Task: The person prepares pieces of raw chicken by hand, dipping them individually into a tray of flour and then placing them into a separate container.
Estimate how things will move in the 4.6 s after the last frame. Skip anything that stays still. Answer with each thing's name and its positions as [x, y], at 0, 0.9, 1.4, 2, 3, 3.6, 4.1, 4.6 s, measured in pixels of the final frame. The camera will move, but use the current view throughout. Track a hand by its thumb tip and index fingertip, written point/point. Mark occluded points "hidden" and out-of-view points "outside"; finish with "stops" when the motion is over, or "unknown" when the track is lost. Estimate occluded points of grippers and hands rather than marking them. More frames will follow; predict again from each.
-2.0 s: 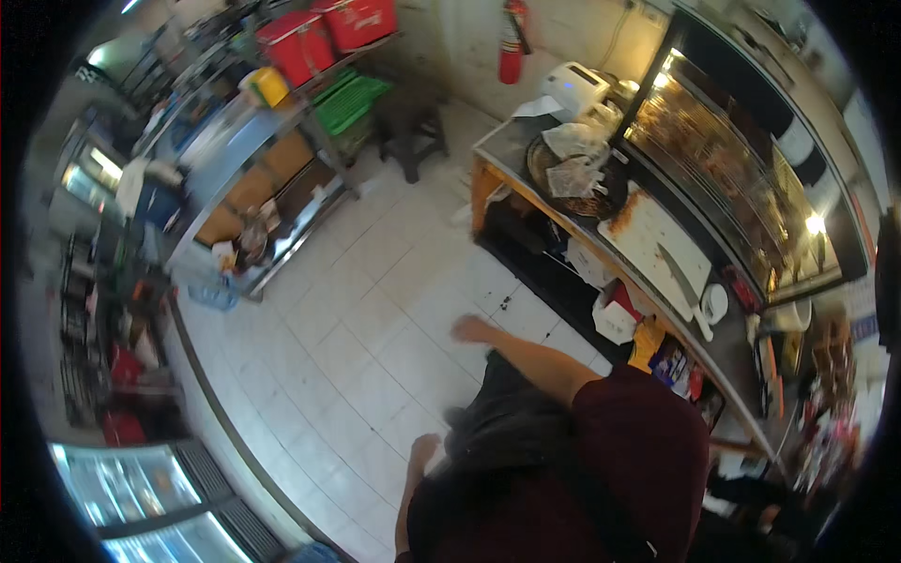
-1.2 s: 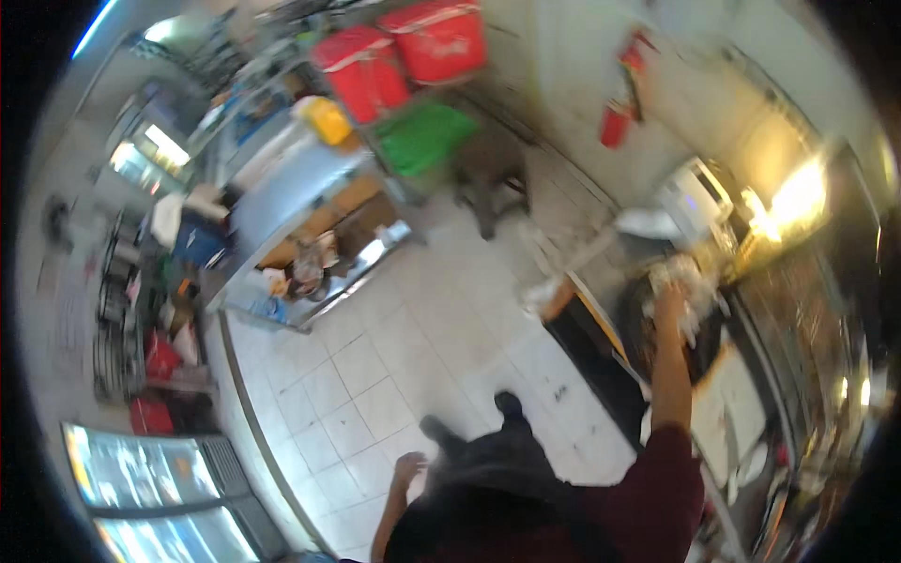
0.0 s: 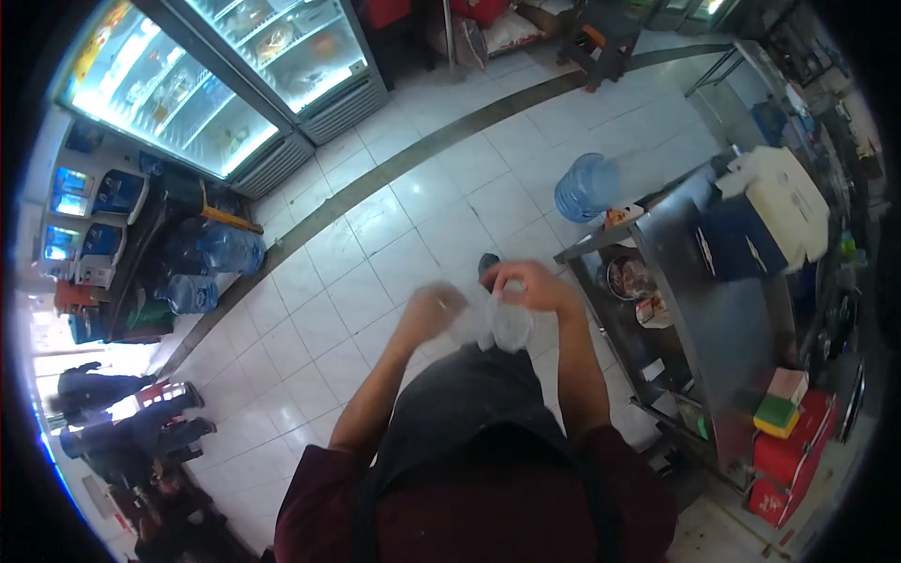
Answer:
left hand: [464, 303]/[457, 300] outside [680, 12]/[681, 16] outside/[707, 7] [750, 16]/[746, 15] [772, 43]/[772, 44] [782, 42]/[783, 42] [786, 53]/[788, 56]
right hand: [500, 295]/[499, 290] [630, 19]/[634, 21] [685, 14]/[688, 14] [712, 7]/[713, 9] [751, 20]/[753, 22] [774, 44]/[775, 48] [790, 49]/[792, 58] [799, 68]/[801, 74]

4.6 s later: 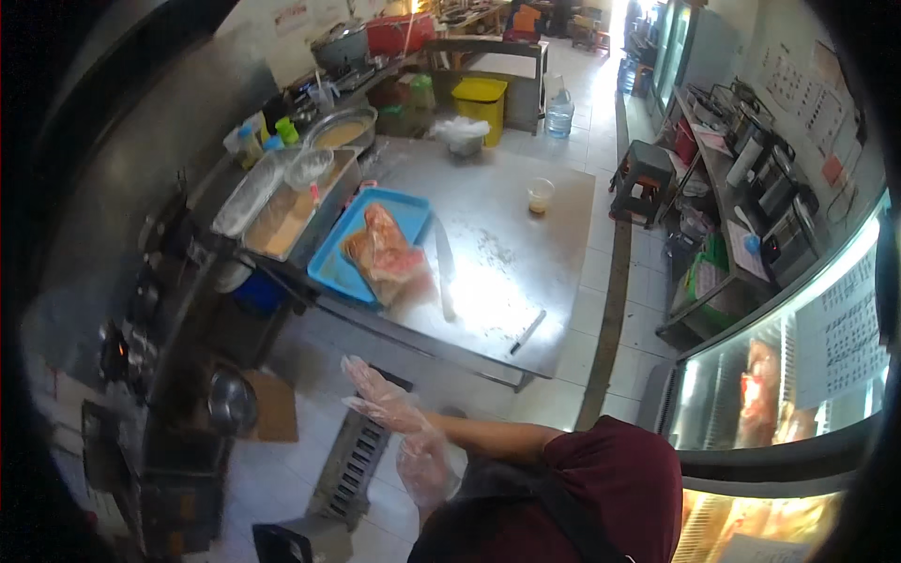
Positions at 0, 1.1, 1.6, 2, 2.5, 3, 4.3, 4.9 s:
clear and red plastic bag of raw chicken: [390, 251] [388, 240] [377, 237] [375, 240] [365, 233] [365, 228] [385, 241] [397, 251]
left hand: [435, 436]/[423, 435] [356, 248]/[358, 226] [374, 239]/[375, 232] [366, 221]/[368, 220] [353, 210]/[358, 217] [357, 207]/[359, 213] [366, 222]/[373, 217] [381, 234]/[380, 236]
right hand: [349, 406]/[349, 363] [405, 254]/[406, 246] [366, 235]/[374, 233] [354, 216]/[359, 206] [353, 219]/[355, 206] [338, 206]/[343, 207] [392, 263]/[403, 256] [391, 259]/[402, 258]

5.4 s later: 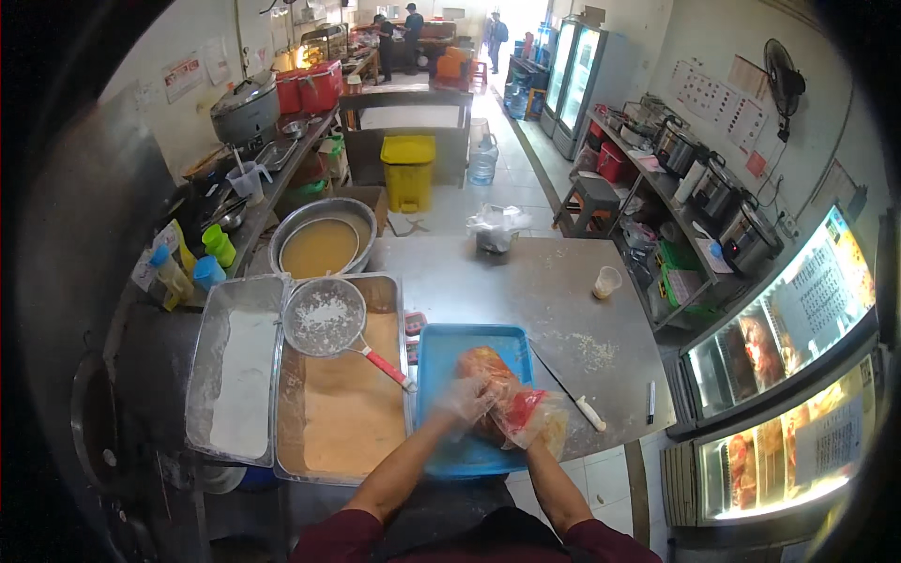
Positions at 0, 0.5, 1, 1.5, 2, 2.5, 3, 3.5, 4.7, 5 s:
raw chicken drumstick: hidden hidden hidden hidden hidden [539, 407] [329, 418] [197, 423] [201, 414] [219, 420]
raw chicken piece: hidden hidden hidden hidden [533, 429] [551, 431] [383, 421] [255, 393] [245, 380] [253, 403]
left hand: [496, 393]/[487, 389] [492, 394]/[484, 389] [499, 396]/[488, 395] [509, 403]/[507, 386] [497, 398]/[494, 391] [521, 419]/[516, 396] [316, 420]/[315, 408] [193, 416]/[196, 410] [207, 408]/[203, 406] [197, 402]/[206, 397]
right hand: [513, 400]/[517, 401] [534, 379]/[522, 387] [530, 371]/[519, 384] [525, 371]/[518, 375] [525, 422]/[520, 411] [552, 431]/[548, 417] [344, 434]/[341, 418] [223, 411]/[225, 407] [213, 382]/[219, 385] [232, 362]/[237, 361]

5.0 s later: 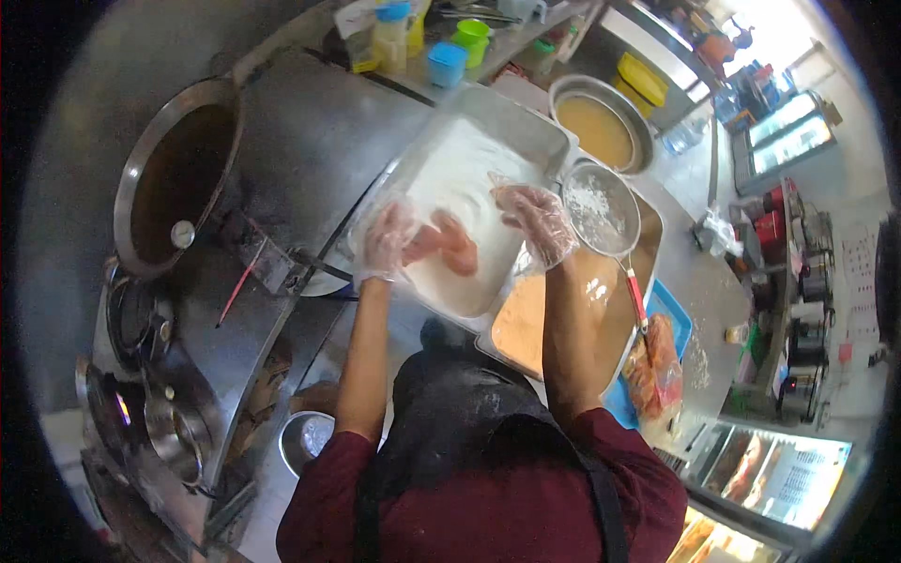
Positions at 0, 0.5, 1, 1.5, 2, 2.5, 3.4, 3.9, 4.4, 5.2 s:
clear and red plastic bag of raw chicken: [663, 366] [663, 366] [655, 364] [640, 353] [640, 356] [644, 352] [633, 350] [635, 352] [634, 347] [621, 346]
left hand: [401, 209]/[408, 205] [483, 254]/[484, 247] [666, 340]/[672, 332] [637, 341]/[664, 328] [634, 339]/[664, 327] [631, 345]/[660, 328] [638, 349]/[659, 330] [649, 354]/[665, 334] [642, 344]/[658, 323] [625, 334]/[639, 321]
right hand: [512, 200]/[506, 197] [687, 402]/[692, 401] [660, 388]/[664, 382] [640, 369]/[638, 369] [646, 371]/[644, 368] [655, 355]/[657, 346] [648, 356]/[650, 350] [644, 339]/[654, 327] [654, 341]/[655, 338] [651, 356]/[652, 350]

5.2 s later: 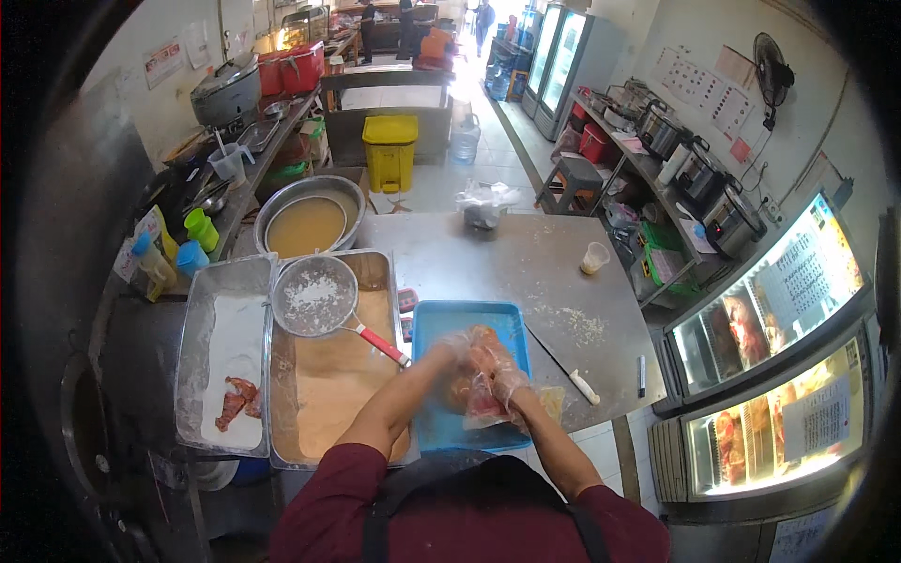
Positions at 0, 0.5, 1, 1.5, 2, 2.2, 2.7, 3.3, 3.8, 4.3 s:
clear and red plastic bag of raw chicken: [486, 377] [483, 374] [486, 373] [505, 370] [505, 370] [505, 370] [487, 376] [475, 377] stops
raw chicken piece: hidden hidden [537, 385] [358, 338] [240, 382] stops
left hand: [467, 368]/[477, 346] [479, 357]/[478, 341] [465, 374]/[472, 346] [353, 368]/[364, 355] [229, 397]/[231, 386] [236, 384]/[240, 378] [470, 356]/[476, 352] [462, 356]/[464, 350] [469, 359]/[470, 353] [461, 360]/[462, 356]
right hand: [491, 372]/[492, 365] [496, 386]/[498, 383] [531, 400]/[538, 377] [362, 362]/[362, 333] [242, 356]/[237, 349] [330, 322]/[330, 315] [511, 376]/[512, 370] [478, 353]/[482, 348] [481, 354]/[486, 349] [488, 373]/[490, 362]

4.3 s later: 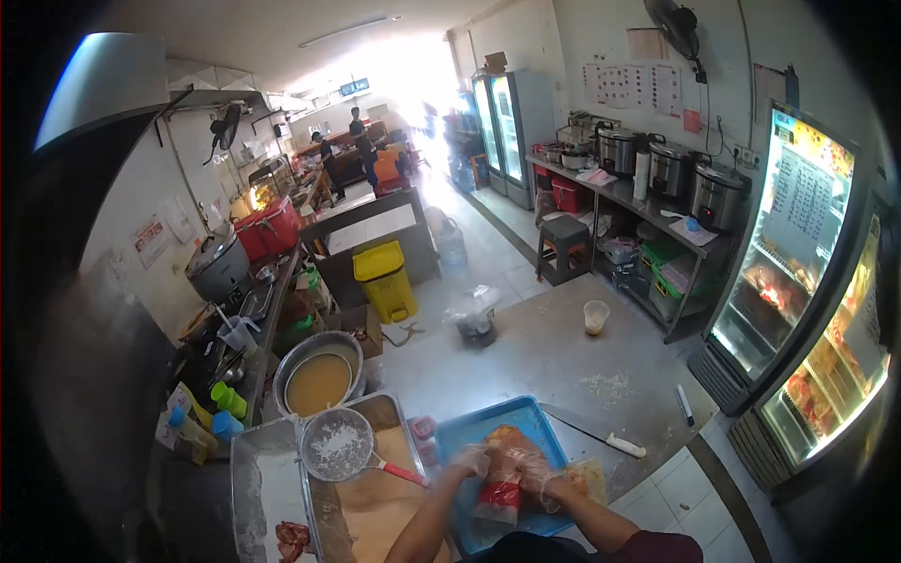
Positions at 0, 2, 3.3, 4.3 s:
small raw chicken piece: hidden [501, 480] [475, 494] [269, 543]
left hand: [481, 466]/[482, 461] [496, 478]/[496, 471] [473, 496]/[478, 485] [249, 534]/[257, 534]
right hand: [504, 473]/[503, 462] [529, 483]/[528, 465] [536, 474]/[537, 458] [500, 469]/[503, 465]

